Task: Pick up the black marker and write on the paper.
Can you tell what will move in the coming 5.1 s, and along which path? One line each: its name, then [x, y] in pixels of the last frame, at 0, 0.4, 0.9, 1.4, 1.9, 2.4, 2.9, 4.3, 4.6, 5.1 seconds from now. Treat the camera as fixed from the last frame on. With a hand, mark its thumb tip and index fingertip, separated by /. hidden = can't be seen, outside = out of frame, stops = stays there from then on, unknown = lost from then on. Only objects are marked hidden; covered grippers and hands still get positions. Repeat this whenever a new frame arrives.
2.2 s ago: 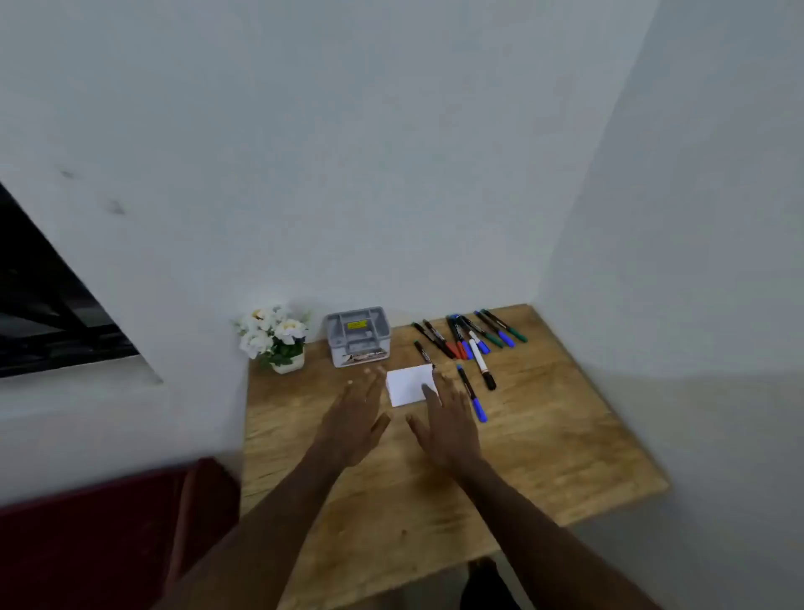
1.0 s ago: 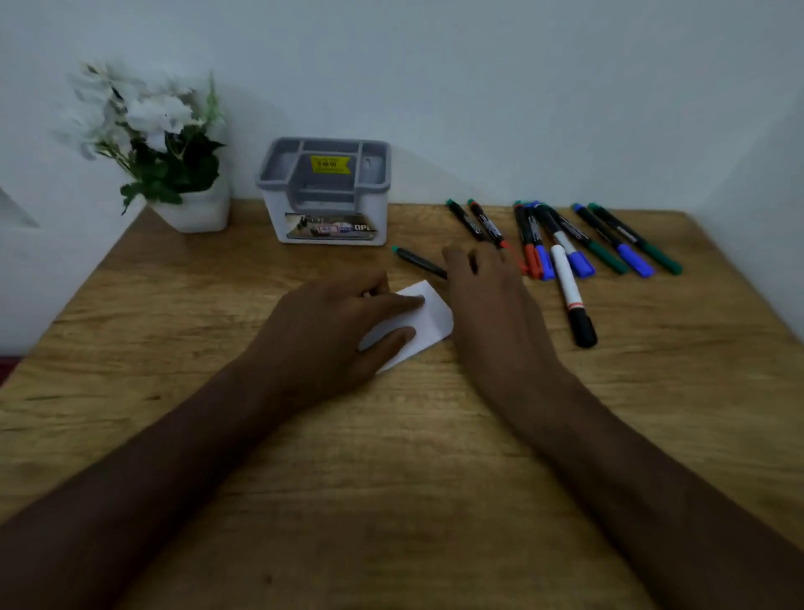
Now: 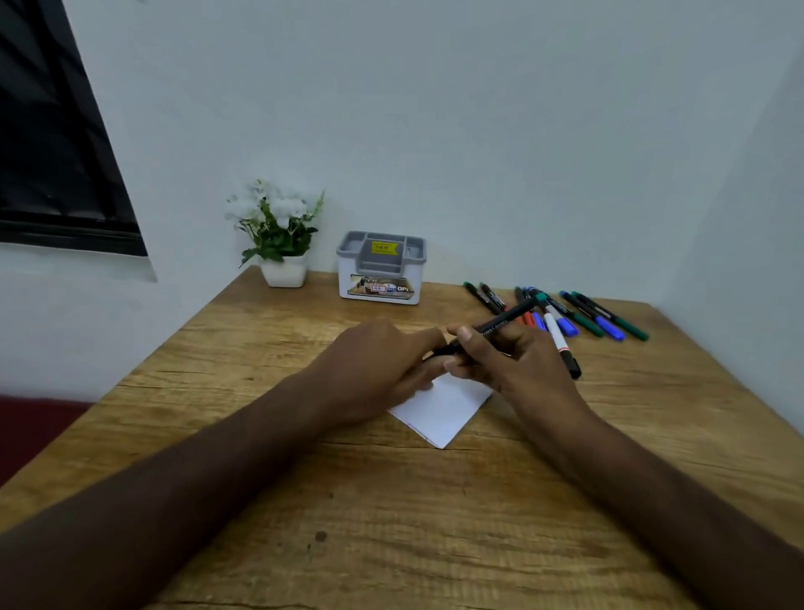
black marker with teal end: [490, 326] [481, 330] [550, 292] [504, 337] [491, 356] [479, 358] stops
left hand: [451, 357]/[448, 344] [439, 338]/[432, 354] [435, 345]/[418, 358] [427, 405]/[423, 353] [421, 404]/[413, 364] [408, 401]/[406, 365] [406, 407]/[409, 364] [406, 404]/[411, 354] [406, 404]/[412, 355] [407, 403]/[407, 364]
right hand: [463, 328]/[452, 332] [473, 323]/[448, 329] [552, 280]/[515, 303] [466, 370]/[465, 356] [457, 384]/[450, 380] [437, 393]/[436, 389] [433, 397]/[428, 393] [431, 388]/[431, 390] stops

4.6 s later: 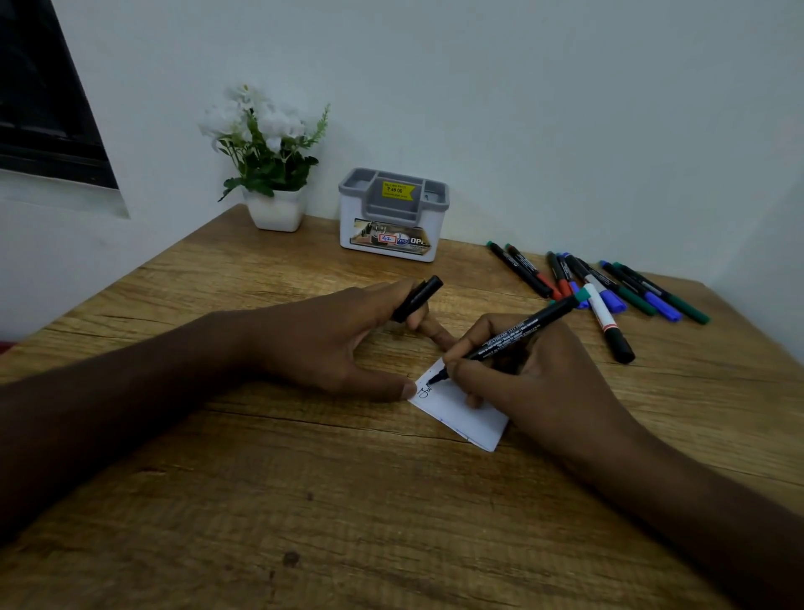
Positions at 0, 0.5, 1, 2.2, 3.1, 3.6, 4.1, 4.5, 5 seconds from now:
black marker with teal end: [507, 337] [514, 336] [515, 333] [520, 330] [522, 327] [524, 327] [572, 302] [537, 304] [518, 318]
left hand: [416, 379]/[427, 319] [418, 379]/[420, 329] [421, 380]/[425, 331] [418, 380]/[428, 322] [419, 381]/[425, 327] [414, 383]/[419, 330] [442, 343]/[436, 334] [436, 327]/[427, 329] [451, 319]/[435, 338]
right hand: [451, 362]/[449, 362] [455, 361]/[454, 363] [454, 356]/[455, 354] [461, 352]/[462, 356] [464, 343]/[465, 349] [467, 347]/[465, 353] [530, 305]/[512, 305] [505, 301]/[502, 305] [465, 320]/[461, 323]

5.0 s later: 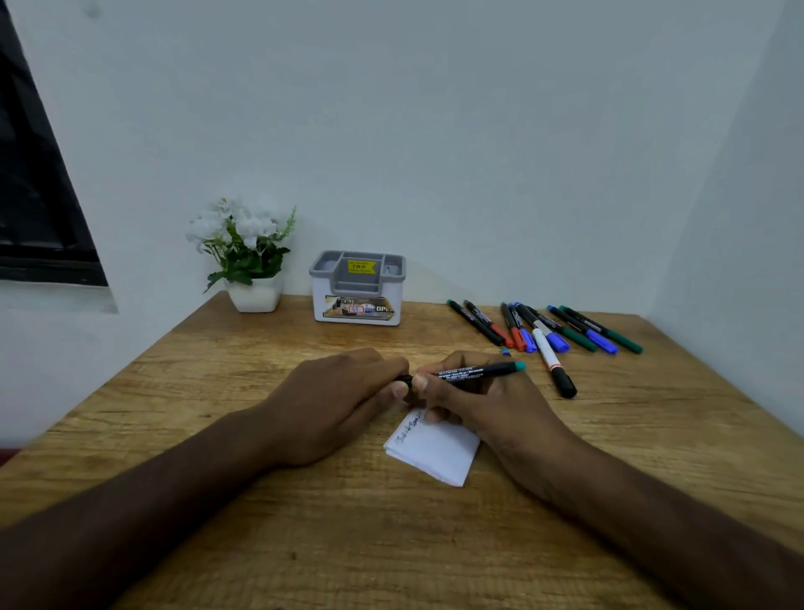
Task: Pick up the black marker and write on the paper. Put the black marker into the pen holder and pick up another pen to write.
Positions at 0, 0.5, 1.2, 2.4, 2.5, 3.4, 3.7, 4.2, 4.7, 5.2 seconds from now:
folded white paper: [435, 444] [400, 425] [402, 425] [403, 426] [401, 424] [408, 419] [405, 419] [423, 427] stops
black marker with teal end: [462, 374] [391, 216] [400, 232] [387, 250] stops
black marker with teal end: [476, 323] [476, 323] [476, 323] [468, 304] [467, 278] [464, 373] [485, 361] [489, 361] [465, 366] [460, 366]
left hand: [406, 382]/[397, 399] [368, 242]/[388, 259] [398, 255]/[391, 264] [444, 310]/[436, 313] [445, 297]/[441, 311] [414, 429]/[420, 367] [403, 432]/[407, 380] [438, 453]/[412, 384] [406, 440]/[412, 385] [393, 430]/[409, 383]
right hand: [417, 381]/[418, 383] [409, 427]/[399, 407] [415, 432]/[399, 408] [424, 435]/[407, 408] [424, 437]/[407, 411] [467, 348]/[421, 354] [494, 332]/[448, 345] [441, 376]/[442, 370] [427, 396]/[421, 393] [418, 389]/[418, 392]

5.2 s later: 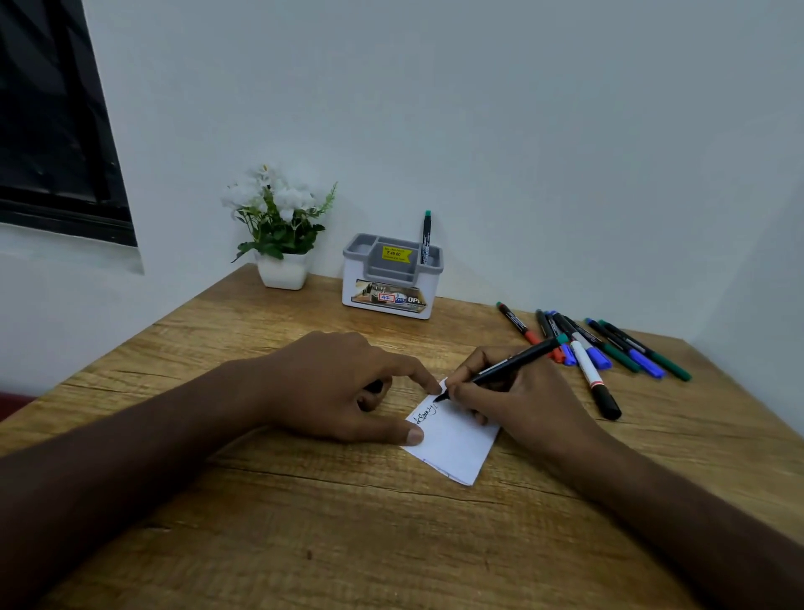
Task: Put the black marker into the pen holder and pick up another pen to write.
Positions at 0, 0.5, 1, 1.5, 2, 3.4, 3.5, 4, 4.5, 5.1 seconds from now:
black marker with teal end: [500, 369] [502, 370] [505, 365] [506, 365] [509, 365] [526, 354] [538, 350] [506, 373] [487, 378] [470, 391]
left hand: [423, 428]/[442, 379] [421, 432]/[440, 380] [421, 432]/[437, 385] [422, 432]/[438, 386] [422, 431]/[438, 384] [422, 433]/[438, 386] [422, 432]/[438, 386] [425, 435]/[443, 344] [425, 434]/[447, 329] [426, 434]/[455, 333]
right hand: [451, 388]/[451, 390] [451, 389]/[451, 392] [454, 383]/[454, 384] [457, 381]/[456, 381] [459, 378]/[459, 379] [477, 367]/[476, 368] [482, 362]/[482, 358] [458, 386]/[446, 378] [443, 391]/[443, 372] [431, 404]/[425, 379]

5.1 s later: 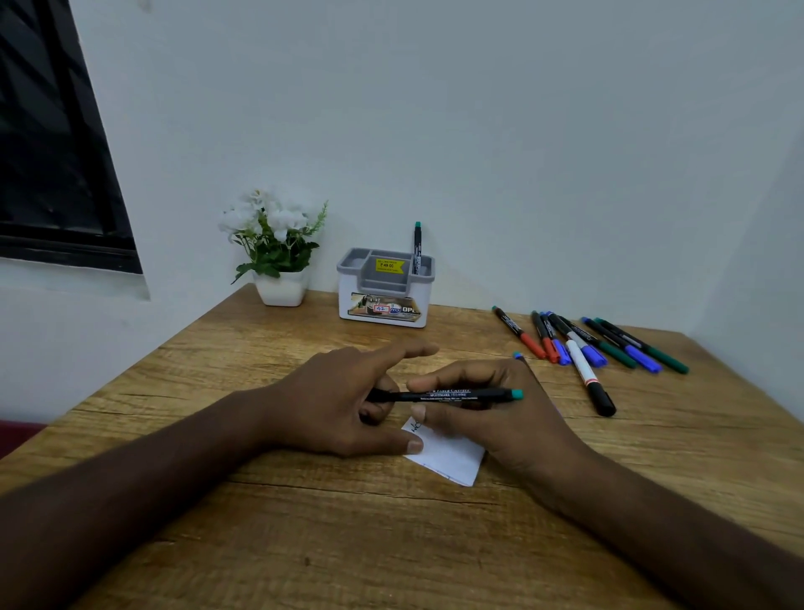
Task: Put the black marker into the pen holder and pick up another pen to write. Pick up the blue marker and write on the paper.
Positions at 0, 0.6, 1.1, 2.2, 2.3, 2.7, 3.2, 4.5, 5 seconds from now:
folded white paper: [447, 450] [447, 450] [447, 450] [438, 435] [436, 439] [436, 439] [445, 424] [459, 436] [459, 436]
black marker with teal end: [446, 395] [425, 403] [374, 280] [351, 260] stops
blue-capped marker: [519, 357] [519, 357] [519, 357] [519, 357] [519, 357] [550, 392] [428, 338] [491, 357] [490, 352]
left hand: [421, 440]/[445, 339] [431, 446]/[437, 370] [366, 304]/[360, 339] [440, 198]/[443, 191] [519, 300]/[539, 295] [537, 392]/[549, 388] [421, 343]/[425, 322] [450, 369]/[445, 382] [465, 389]/[470, 351]
right hand: [423, 410]/[416, 386] [421, 398]/[420, 407] [457, 441]/[427, 411] [430, 455]/[396, 419] [430, 453]/[400, 422] [429, 446]/[402, 416] [434, 438]/[432, 430] [481, 343]/[449, 351] [505, 327]/[460, 345]

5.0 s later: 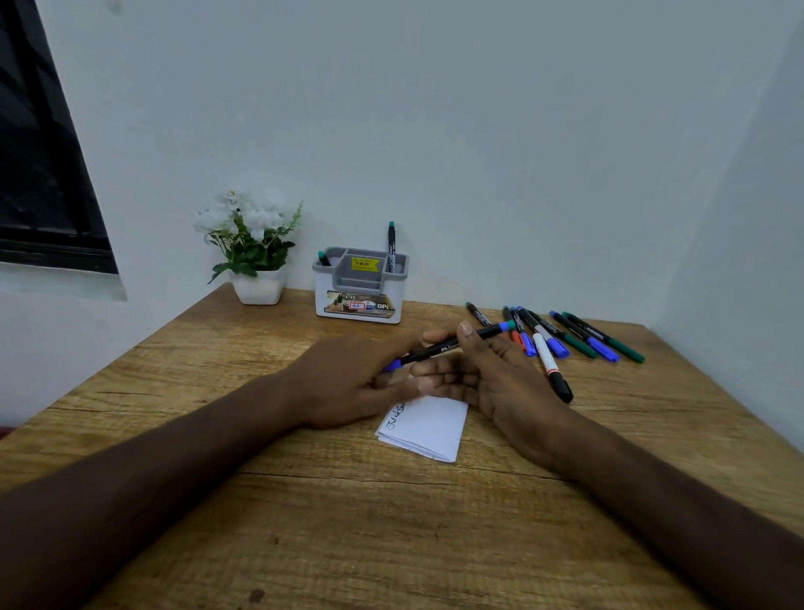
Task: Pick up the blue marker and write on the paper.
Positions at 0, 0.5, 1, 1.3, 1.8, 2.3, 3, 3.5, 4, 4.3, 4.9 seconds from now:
blue-capped marker: [450, 345] [475, 344] [452, 374] [446, 375] [449, 377] [451, 375] [451, 373] [452, 370] [456, 367] stops
left hand: [430, 380]/[437, 344] [396, 417]/[424, 368] [389, 406]/[417, 365] stops
right hand: [466, 321]/[427, 338] [443, 371]/[437, 357] [416, 403]/[412, 403] [410, 402]/[406, 406] [408, 406]/[406, 411] [415, 400]/[411, 405] [416, 394]/[413, 399] [416, 394]/[414, 395] [420, 390]/[418, 393] stops

